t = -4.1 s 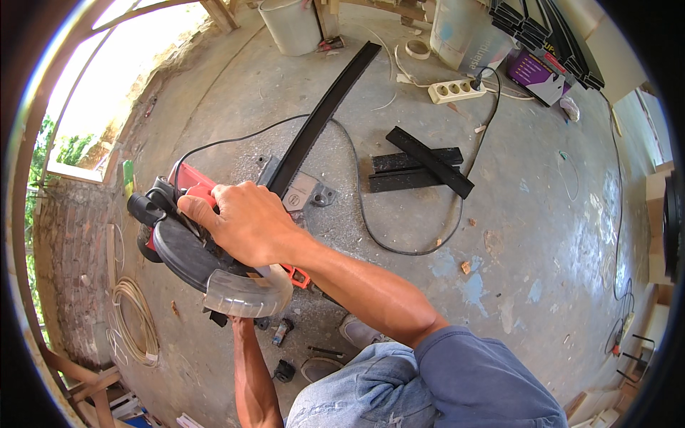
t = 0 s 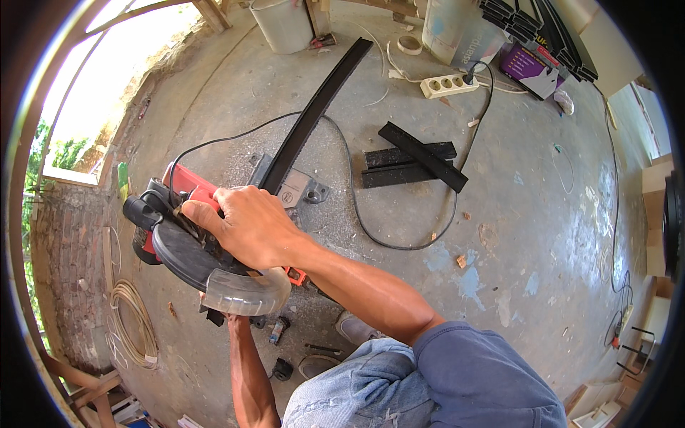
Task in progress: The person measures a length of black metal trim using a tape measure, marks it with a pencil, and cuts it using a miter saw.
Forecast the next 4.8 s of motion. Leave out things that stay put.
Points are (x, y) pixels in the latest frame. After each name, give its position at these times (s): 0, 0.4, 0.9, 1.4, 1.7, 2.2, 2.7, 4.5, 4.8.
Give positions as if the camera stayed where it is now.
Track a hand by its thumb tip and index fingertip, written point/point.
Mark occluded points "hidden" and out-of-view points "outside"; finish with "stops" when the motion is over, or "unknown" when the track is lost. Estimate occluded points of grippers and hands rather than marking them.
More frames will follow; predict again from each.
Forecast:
right hand: (186, 206)/(229, 223) (186, 207)/(230, 225) (189, 208)/(231, 224) (194, 209)/(234, 220) (197, 212)/(233, 217) (195, 210)/(236, 224) (199, 211)/(234, 218) (191, 208)/(233, 221) (192, 209)/(233, 222)

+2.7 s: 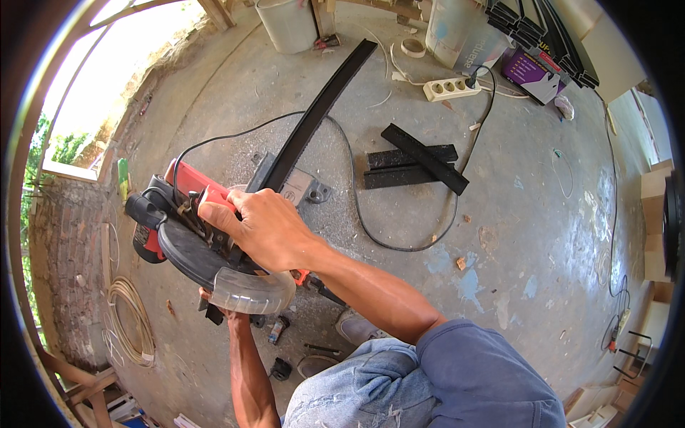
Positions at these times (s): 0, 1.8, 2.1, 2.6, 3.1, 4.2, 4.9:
right hand: (203, 208)/(237, 216) (195, 205)/(235, 220) (195, 206)/(236, 220) (198, 207)/(234, 213) (200, 209)/(235, 209) (207, 212)/(235, 200) (216, 214)/(245, 219)

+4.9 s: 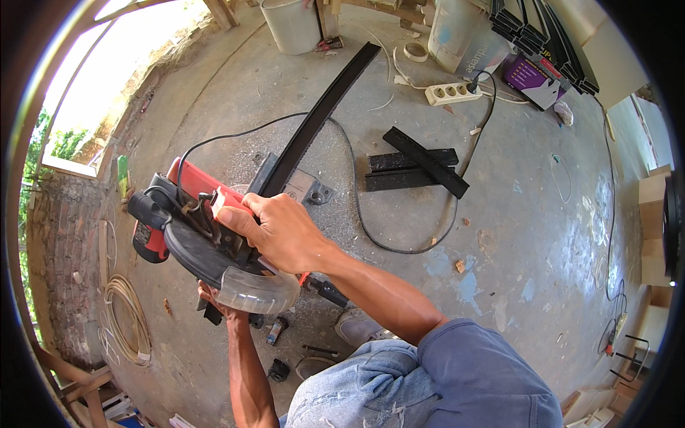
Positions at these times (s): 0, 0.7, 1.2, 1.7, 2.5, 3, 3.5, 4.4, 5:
red and black miter saw: (223, 244) (221, 244) (224, 244) (222, 244) (225, 245) (211, 243) (191, 223) (181, 227) (181, 227)
short black metal trim piece: hidden hidden hidden hidden (213, 314) (213, 311) (223, 293) (232, 273) (229, 279)
left hand: (240, 279)/(229, 274) (241, 279)/(229, 273) (243, 279)/(230, 273) (239, 276)/(228, 273) (241, 276)/(228, 272) (244, 276)/(227, 267) (241, 276)/(229, 269) (238, 306)/(242, 278) (224, 325)/(215, 307)
right hand: (219, 213)/(246, 218) (220, 213)/(248, 221) (227, 217)/(253, 224) (222, 216)/(251, 223) (243, 225)/(262, 229) (199, 198)/(238, 217) (119, 139)/(134, 144) (326, 127)/(333, 132) (318, 129)/(321, 122)

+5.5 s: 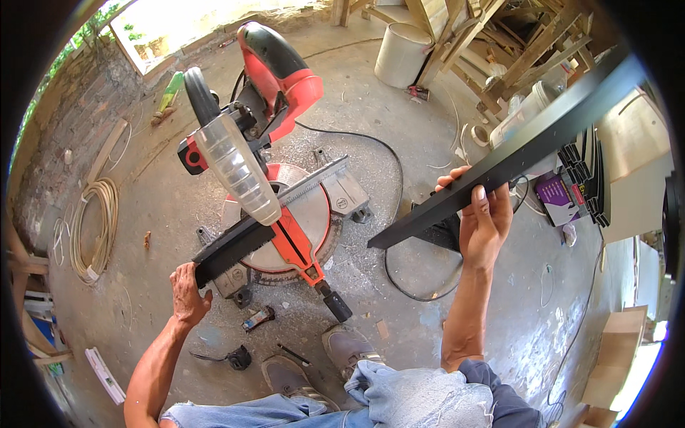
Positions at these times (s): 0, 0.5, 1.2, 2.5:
long black metal trim: (498, 168) (521, 171) (523, 184) (448, 182)
short black metal trim piece: (232, 250) (237, 257) (245, 253) (207, 319)
left hand: (208, 295)/(196, 264) (212, 300)/(202, 271) (232, 288)/(221, 259) (195, 342)/(192, 323)
right hand: (483, 187)/(477, 170) (508, 197)/(503, 176) (513, 196)/(508, 177) (454, 179)/(447, 173)

